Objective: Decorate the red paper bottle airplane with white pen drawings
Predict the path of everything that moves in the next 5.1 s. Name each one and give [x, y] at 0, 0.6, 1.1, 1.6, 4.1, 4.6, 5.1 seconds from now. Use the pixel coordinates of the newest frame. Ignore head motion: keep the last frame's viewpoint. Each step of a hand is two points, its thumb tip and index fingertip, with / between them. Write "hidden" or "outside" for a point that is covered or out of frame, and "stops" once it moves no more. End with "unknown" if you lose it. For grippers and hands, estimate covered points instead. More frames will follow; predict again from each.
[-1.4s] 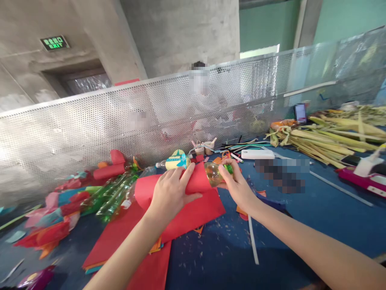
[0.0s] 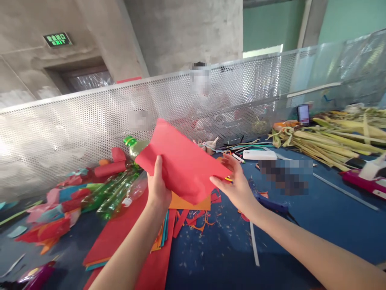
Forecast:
green plastic bottle: [141, 151] [139, 156] [160, 159] [180, 181] [245, 223] [244, 223] [233, 234]
red paper sheet: [183, 164] [186, 163] [199, 166] [206, 167] [211, 199] [208, 199] [204, 205]
left hand: [161, 155]/[159, 153] [158, 156]/[166, 153] [185, 169]/[172, 162] [205, 186]/[193, 175] [215, 201]/[211, 178] [211, 207]/[211, 188] [210, 221]/[209, 200]
right hand: [211, 178]/[219, 159] [202, 195]/[202, 198] [210, 207]/[199, 188] [212, 200]/[205, 174] unknown

